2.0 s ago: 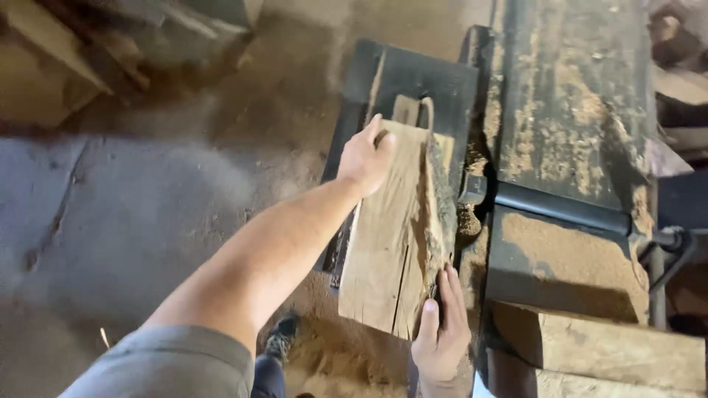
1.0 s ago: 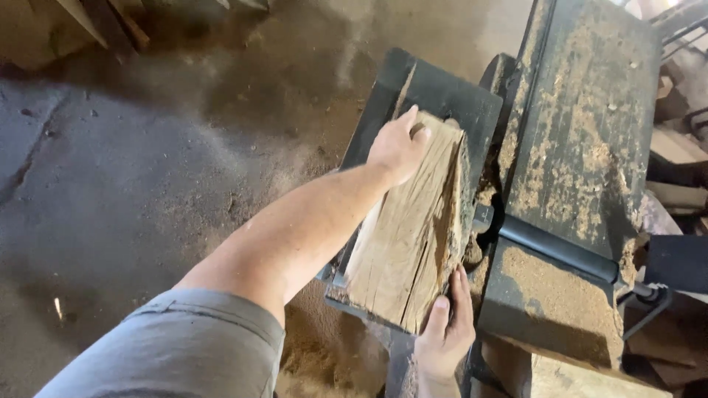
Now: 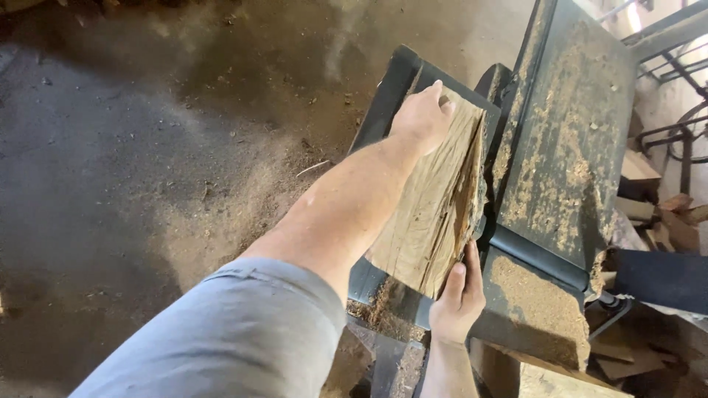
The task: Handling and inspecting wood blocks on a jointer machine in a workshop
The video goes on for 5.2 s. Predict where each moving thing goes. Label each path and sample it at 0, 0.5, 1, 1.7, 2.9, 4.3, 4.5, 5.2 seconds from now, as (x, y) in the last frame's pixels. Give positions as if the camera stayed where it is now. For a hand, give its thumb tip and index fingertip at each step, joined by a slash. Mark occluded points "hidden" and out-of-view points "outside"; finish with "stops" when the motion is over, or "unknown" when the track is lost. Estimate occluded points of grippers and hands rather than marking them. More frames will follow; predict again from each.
squared light wood block: (426, 193) (425, 190) (388, 250) (412, 253) (368, 322) outside outside outside
bark-covered wood slab: (470, 193) (471, 193) (446, 255) stops
left hand: (448, 100)/(437, 81) (445, 96)/(437, 77) (421, 152)/(414, 127) (341, 360)/(331, 326) (318, 375)/(335, 341) outside outside outside
right hand: (462, 266)/(473, 244) (462, 265)/(472, 241) (429, 350)/(454, 310) (417, 389)/(392, 348) outside outside outside outside

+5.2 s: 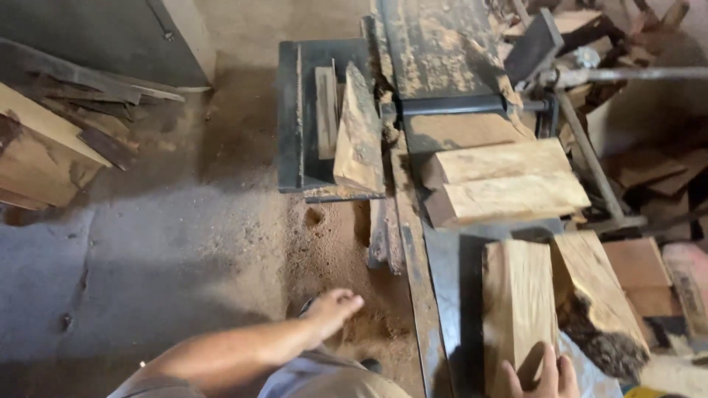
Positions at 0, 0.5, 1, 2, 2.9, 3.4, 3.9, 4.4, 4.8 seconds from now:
squared light wood block: (520, 312) (530, 300) stops
bark-covered wood slab: (360, 135) (360, 135) (358, 138) (363, 197) (334, 241) (348, 244) (360, 227) (358, 219) (355, 215)
left hand: (361, 298)/(357, 293) (309, 168)/(309, 157) (307, 159)/(303, 148) (334, 227)/(319, 210) (309, 260)/(302, 279) (320, 266)/(311, 269) (345, 242)/(328, 250) (353, 235)/(345, 240) (350, 234)/(334, 243)
right hand: (506, 361)/(548, 345) (384, 221)/(391, 208) (333, 160)/(349, 159) (363, 234)/(360, 248) (354, 271)/(348, 263) (358, 275)/(362, 264) (390, 254)/(384, 244) (367, 255)/(394, 219) (371, 241)/(390, 213)

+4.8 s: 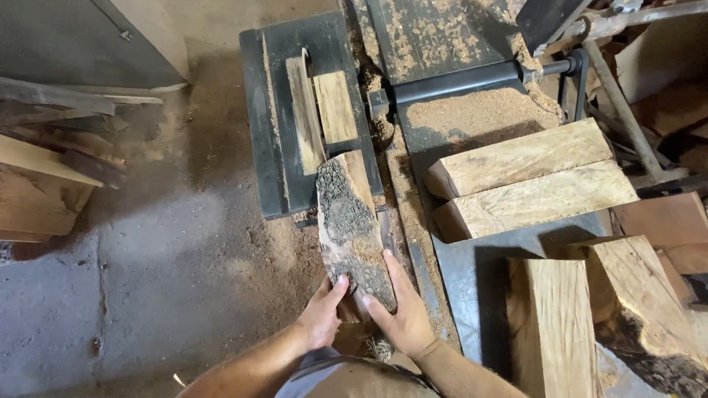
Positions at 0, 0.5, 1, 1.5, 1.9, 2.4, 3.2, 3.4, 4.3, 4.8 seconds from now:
bark-covered wood slab: (353, 232) (348, 228) (342, 207) (343, 182) (339, 171) (339, 172) (342, 149) (340, 146) (330, 138) (312, 145)
left hand: (343, 278)/(330, 277) (342, 268)/(334, 265) (336, 251)/(342, 245) (338, 231)/(343, 232) (334, 220)/(339, 220) (340, 263)/(317, 212) (321, 217)/(319, 188) (321, 211)/(319, 184) (302, 203)/(311, 177) (294, 187)/(295, 165)
right hand: (366, 297)/(388, 252) (365, 288)/(376, 245) (360, 269)/(366, 233) (359, 243)/(362, 212) (354, 231)/(357, 201) (353, 229)/(356, 199) (354, 207)/(357, 179) (354, 200)/(357, 173) (340, 181)/(345, 157) (330, 193)/(341, 161)

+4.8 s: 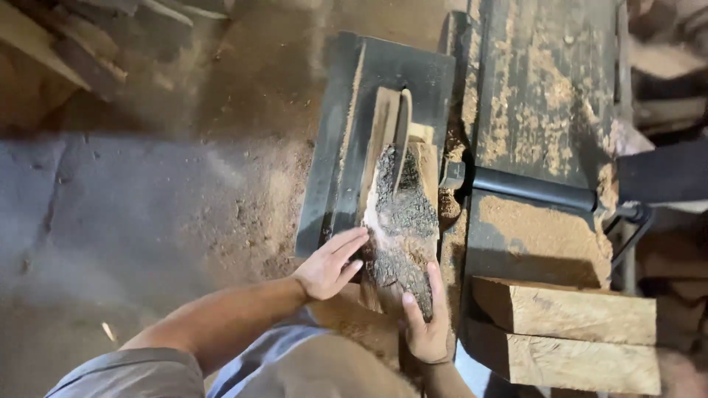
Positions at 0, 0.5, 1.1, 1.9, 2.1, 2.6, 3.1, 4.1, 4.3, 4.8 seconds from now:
bark-covered wood slab: (400, 227) (401, 238) (396, 251) (398, 239) (397, 236) (397, 231) (393, 227) (404, 235) (410, 240) (401, 237)
left hand: (361, 260)/(367, 231) (369, 239)/(367, 223) (378, 306)/(364, 239) (376, 289)/(371, 229) (376, 286)/(371, 226) (375, 279)/(370, 219) (374, 273)/(370, 213) (380, 313)/(371, 268) (377, 296)/(374, 265) (368, 300)/(368, 280)
right hand: (409, 299)/(432, 267) (428, 308)/(422, 286) (425, 306)/(430, 287) (432, 296)/(435, 281) (431, 294)/(433, 281) (431, 286)/(431, 279) (427, 281)/(427, 272) (438, 281)/(448, 257) (437, 288)/(444, 260) (427, 274)/(438, 254)

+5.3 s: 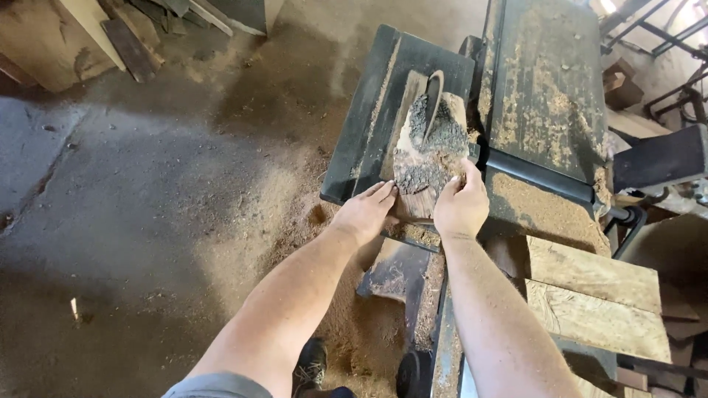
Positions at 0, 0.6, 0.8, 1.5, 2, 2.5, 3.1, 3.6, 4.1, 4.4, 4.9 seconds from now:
bark-covered wood slab: (429, 155) (428, 145) (430, 145) (429, 135) (429, 133) (428, 127) (421, 127) stops
left hand: (397, 226)/(394, 192) (399, 215)/(396, 182) (402, 212)/(398, 179) (403, 204)/(401, 169) (396, 198)/(389, 177) (397, 189)/(386, 182) (331, 158)/(332, 154) stops
right hand: (456, 181)/(461, 160) (454, 171)/(455, 158) (456, 168)/(455, 158) (461, 157)/(459, 151) (461, 154)/(461, 149) (462, 150)/(460, 144) (463, 146)/(455, 140) (467, 151)/(458, 138) (467, 150)/(457, 138) (467, 145)/(462, 139) (469, 143)/(464, 139)

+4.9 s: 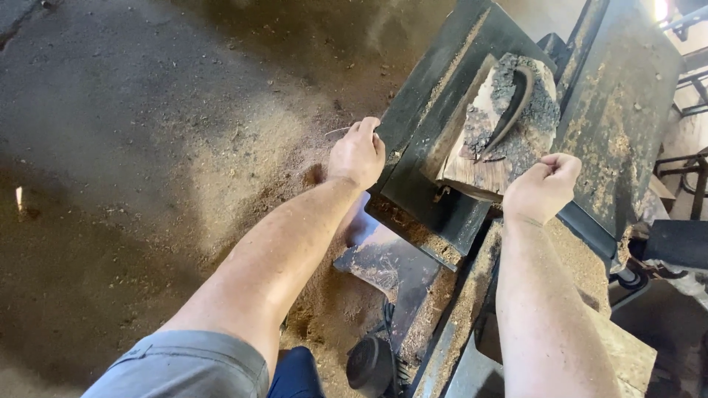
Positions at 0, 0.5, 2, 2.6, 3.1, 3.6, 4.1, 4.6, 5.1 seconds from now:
bark-covered wood slab: (503, 127) (506, 128) (512, 117) (514, 116) (526, 112) (497, 184) (489, 195) stops
left hand: (375, 138)/(378, 125) (375, 140)/(379, 126) (374, 140)/(378, 126) (374, 140)/(378, 126) (374, 139)/(378, 125) (377, 137)/(380, 125) (235, 186)/(243, 183) (292, 65)/(287, 66) (520, 50)/(524, 50)
right hand: (548, 172)/(545, 165) (550, 170)/(548, 162) (556, 158)/(553, 152) (555, 155)/(554, 149) (549, 133)/(550, 133) (533, 209)/(532, 206) (453, 328)/(428, 326) unknown

